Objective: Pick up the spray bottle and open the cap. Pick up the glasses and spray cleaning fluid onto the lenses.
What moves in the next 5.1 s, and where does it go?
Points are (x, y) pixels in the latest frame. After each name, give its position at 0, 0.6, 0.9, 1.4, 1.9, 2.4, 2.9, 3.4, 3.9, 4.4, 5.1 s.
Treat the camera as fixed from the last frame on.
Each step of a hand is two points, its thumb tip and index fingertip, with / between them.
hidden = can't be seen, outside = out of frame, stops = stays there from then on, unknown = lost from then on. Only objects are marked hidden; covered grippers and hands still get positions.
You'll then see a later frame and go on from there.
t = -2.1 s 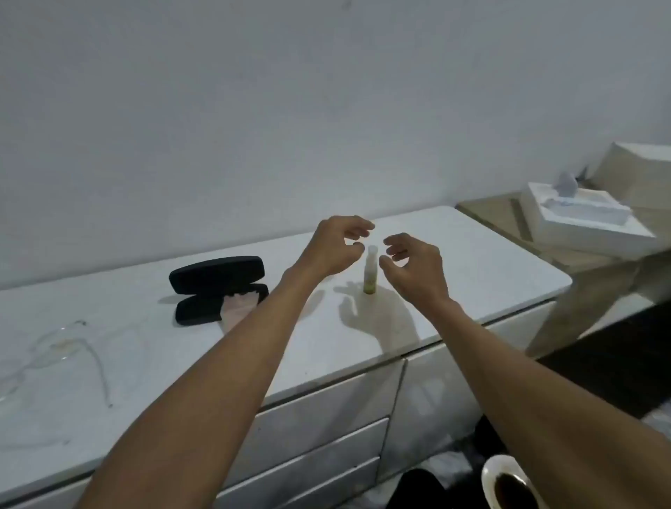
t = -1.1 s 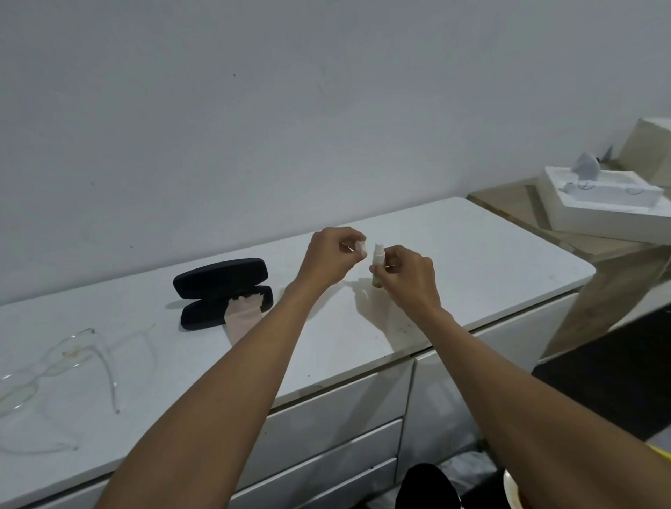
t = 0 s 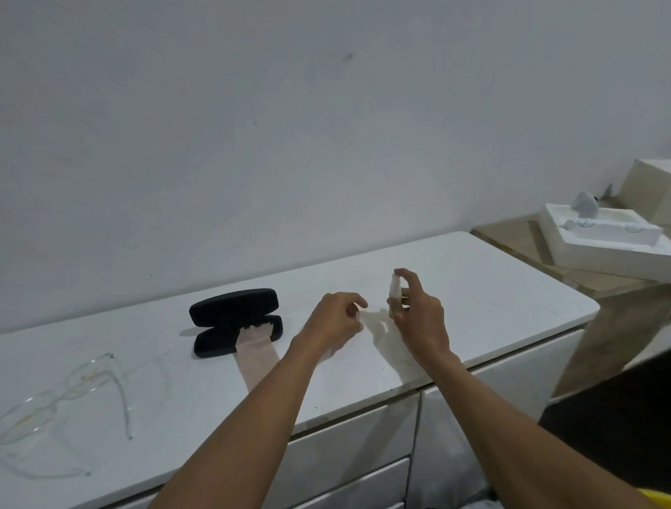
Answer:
small spray bottle with green label: (395, 293) (314, 270) (210, 297) (154, 324) (167, 324) (176, 332) (139, 331) (138, 316) (122, 306) (125, 303) (56, 332)
clear-framed glasses: (61, 397) (61, 397) (61, 397) (61, 397) (41, 391) (40, 348) (65, 319) (66, 316) (64, 311) stops
left hand: (356, 328)/(367, 311) (241, 306)/(247, 288) (73, 357)/(89, 336) outside outside/(4, 414) outside (8, 344)/(3, 329) (12, 340)/(7, 326) (8, 335)/(2, 323) (20, 332)/(11, 323) (17, 337)/(7, 324)
right hand: (394, 298)/(395, 273) (319, 277)/(306, 242) (213, 305)/(195, 266) (153, 333)/(133, 296) (169, 332)/(149, 300) (175, 339)/(158, 309) (135, 339)/(109, 305) (131, 315)/(111, 288) (115, 306)/(104, 273) (121, 301)/(112, 275) (51, 332)/(33, 299)

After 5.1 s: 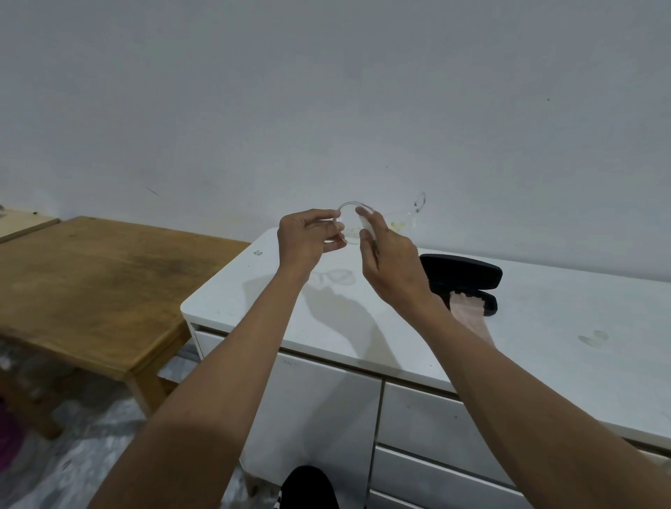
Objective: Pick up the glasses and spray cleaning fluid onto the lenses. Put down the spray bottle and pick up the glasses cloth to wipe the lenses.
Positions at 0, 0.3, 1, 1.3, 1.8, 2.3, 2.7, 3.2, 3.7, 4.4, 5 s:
small spray bottle with green label: (369, 233) (368, 234) (418, 251) (416, 237) (411, 241) (379, 238) (380, 241) (440, 244) (617, 297) outside outside
clear-framed glasses: (379, 218) (375, 219) (370, 207) (377, 206) (377, 208) (378, 205) (376, 207) (373, 216) (417, 232) (457, 246) (446, 250)
left hand: (340, 228)/(338, 218) (338, 228)/(334, 219) (333, 216)/(330, 206) (338, 213)/(338, 203) (339, 214)/(337, 204) (341, 212)/(338, 205) (339, 215)/(336, 207) (335, 225)/(336, 215) (368, 241)/(375, 229) (409, 253)/(415, 240) (401, 256)/(404, 245)
right hand: (367, 232)/(362, 206) (365, 233)/(362, 208) (423, 230)/(419, 220) (416, 221)/(412, 213) (411, 224)/(408, 215) (377, 223)/(373, 213) (379, 226)/(376, 222) (434, 236)/(435, 231) (603, 292)/(623, 288) (642, 338)/outside (471, 351)/(462, 333)

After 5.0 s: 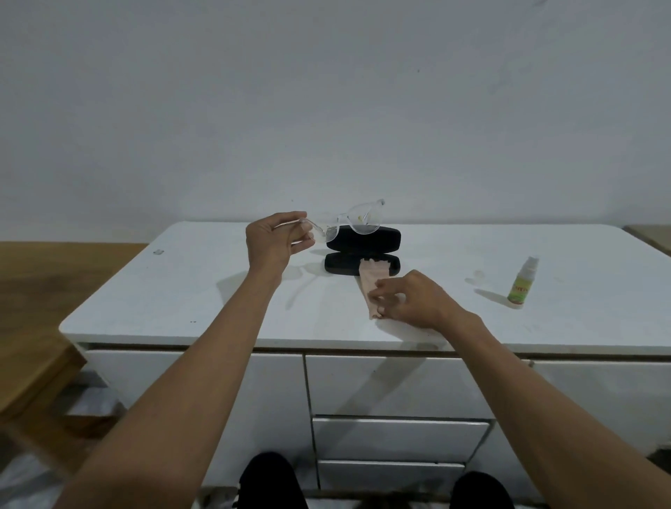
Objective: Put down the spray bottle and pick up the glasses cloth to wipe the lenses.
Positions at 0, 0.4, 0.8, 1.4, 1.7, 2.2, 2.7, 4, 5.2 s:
clear-framed glasses: (344, 219) (345, 222) (338, 221) (335, 212) (335, 205) (332, 201) (328, 198) (328, 207) (323, 214)
pale pink glasses cloth: (373, 287) (373, 283) (378, 270) (364, 220) (353, 218) (346, 214) (340, 207) (346, 227) (339, 238)
left hand: (302, 231)/(304, 220) (308, 232)/(306, 224) (298, 233)/(298, 224) (300, 223)/(298, 216) (299, 214)/(296, 206) (295, 212)/(294, 202) (292, 214)/(289, 204) (288, 217)/(287, 208) (283, 215)/(283, 208)
right hand: (379, 309)/(371, 295) (373, 299)/(371, 303) (382, 267)/(377, 271) (367, 206)/(359, 205) (368, 202)/(361, 194) (363, 198)/(358, 188) (350, 201)/(347, 187) (348, 215)/(344, 212) (344, 232)/(342, 231)

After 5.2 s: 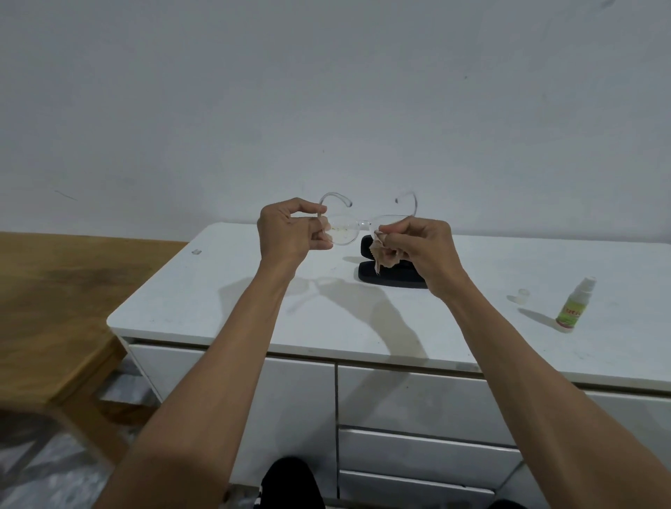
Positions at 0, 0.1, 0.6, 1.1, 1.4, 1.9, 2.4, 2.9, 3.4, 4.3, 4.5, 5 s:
clear-framed glasses: (364, 224) (363, 226) (353, 192) (383, 187) (363, 180) (332, 183) (349, 174) (338, 184) (330, 189) (317, 184) (313, 182) (295, 225)
pale pink glasses cloth: (385, 252) (386, 254) (380, 231) (363, 217) (342, 213) (321, 214) (332, 203) (334, 210) (335, 215) (328, 212) (322, 214) (335, 251)
left hand: (323, 223)/(324, 216) (322, 228)/(323, 221) (311, 218)/(315, 210) (335, 210)/(340, 206) (322, 214)/(327, 207) (306, 218)/(305, 208) (321, 203)/(322, 201) (316, 215)/(312, 209) (312, 219)/(309, 216) (304, 215)/(300, 214) (300, 214)/(294, 212) (270, 240)/(271, 238)
right hand: (384, 243)/(382, 242) (385, 242)/(383, 241) (380, 229)/(378, 229) (362, 206)/(365, 200) (342, 202)/(348, 195) (318, 209)/(319, 202) (338, 192)/(336, 183) (327, 207)/(322, 205) (331, 210)/(328, 210) (315, 212)/(308, 203) (308, 216)/(302, 207) (340, 240)/(333, 236)

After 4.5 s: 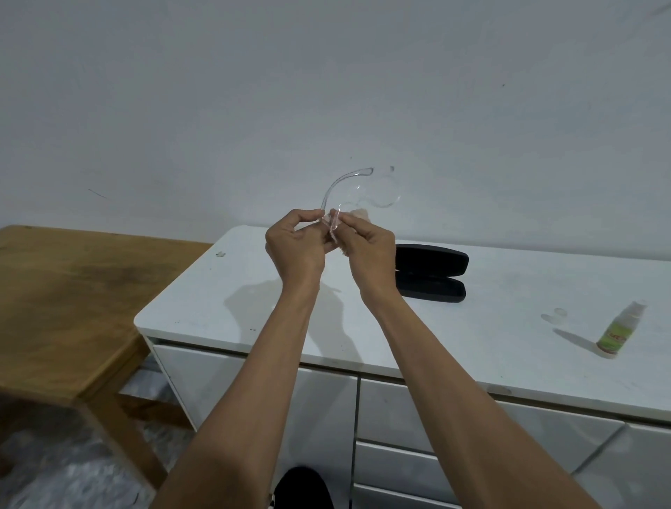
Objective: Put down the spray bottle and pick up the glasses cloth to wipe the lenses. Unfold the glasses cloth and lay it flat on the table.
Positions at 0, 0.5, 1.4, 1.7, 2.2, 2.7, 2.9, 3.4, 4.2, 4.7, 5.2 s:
clear-framed glasses: (358, 194) (332, 236) (332, 251) (336, 249) (312, 264) (328, 265) stops
pale pink glasses cloth: (353, 222) (365, 261) (388, 280) (365, 281) (393, 285) (431, 261) (447, 236) (473, 240) (433, 263) (436, 262) (429, 259)
left hand: (330, 222)/(326, 220) (297, 246)/(299, 245) (279, 259)/(289, 251) (282, 259)/(292, 251) (269, 281)/(275, 278) (316, 238)/(318, 223) (439, 249)/(432, 249) (456, 212)/(456, 212) (405, 218)/(417, 219) (415, 208)/(421, 211) (434, 206)/(438, 207)
right hand: (338, 224)/(333, 215) (369, 250)/(363, 245) (390, 271)/(385, 269) (366, 270)/(361, 261) (394, 272)/(394, 274) (423, 245)/(421, 247) (438, 212)/(436, 214) (470, 202)/(483, 203) (492, 221)/(489, 217) (416, 255)/(432, 257) (440, 249)/(452, 257)

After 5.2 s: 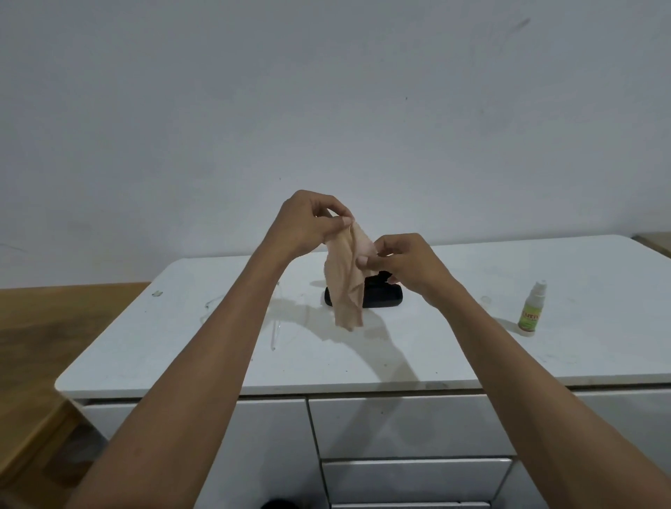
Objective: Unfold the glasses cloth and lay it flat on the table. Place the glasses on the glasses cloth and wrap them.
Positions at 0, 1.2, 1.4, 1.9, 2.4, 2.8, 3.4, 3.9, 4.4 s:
clear-framed glasses: (220, 301) (220, 301) (220, 301) (220, 301) (220, 301) (220, 301) (220, 301) (220, 301) (205, 304)
pale pink glasses cloth: (347, 273) (367, 314) (370, 342) (370, 349) (370, 348) (369, 346) (369, 351) (372, 339) (372, 339)
left hand: (347, 221)/(351, 221) (327, 312)/(334, 308) (336, 365)/(346, 361) (353, 313)/(344, 313) (342, 316)/(344, 315) (337, 320)/(337, 301) (361, 327)/(352, 313) (212, 318)/(238, 301) (209, 316)/(212, 309)
right hand: (359, 261)/(371, 267) (413, 296)/(403, 299) (421, 353)/(406, 356) (394, 314)/(392, 317) (395, 308)/(385, 308) (390, 301)/(391, 291) (370, 319)/(374, 313) (297, 308)/(284, 293) (284, 290)/(276, 286)

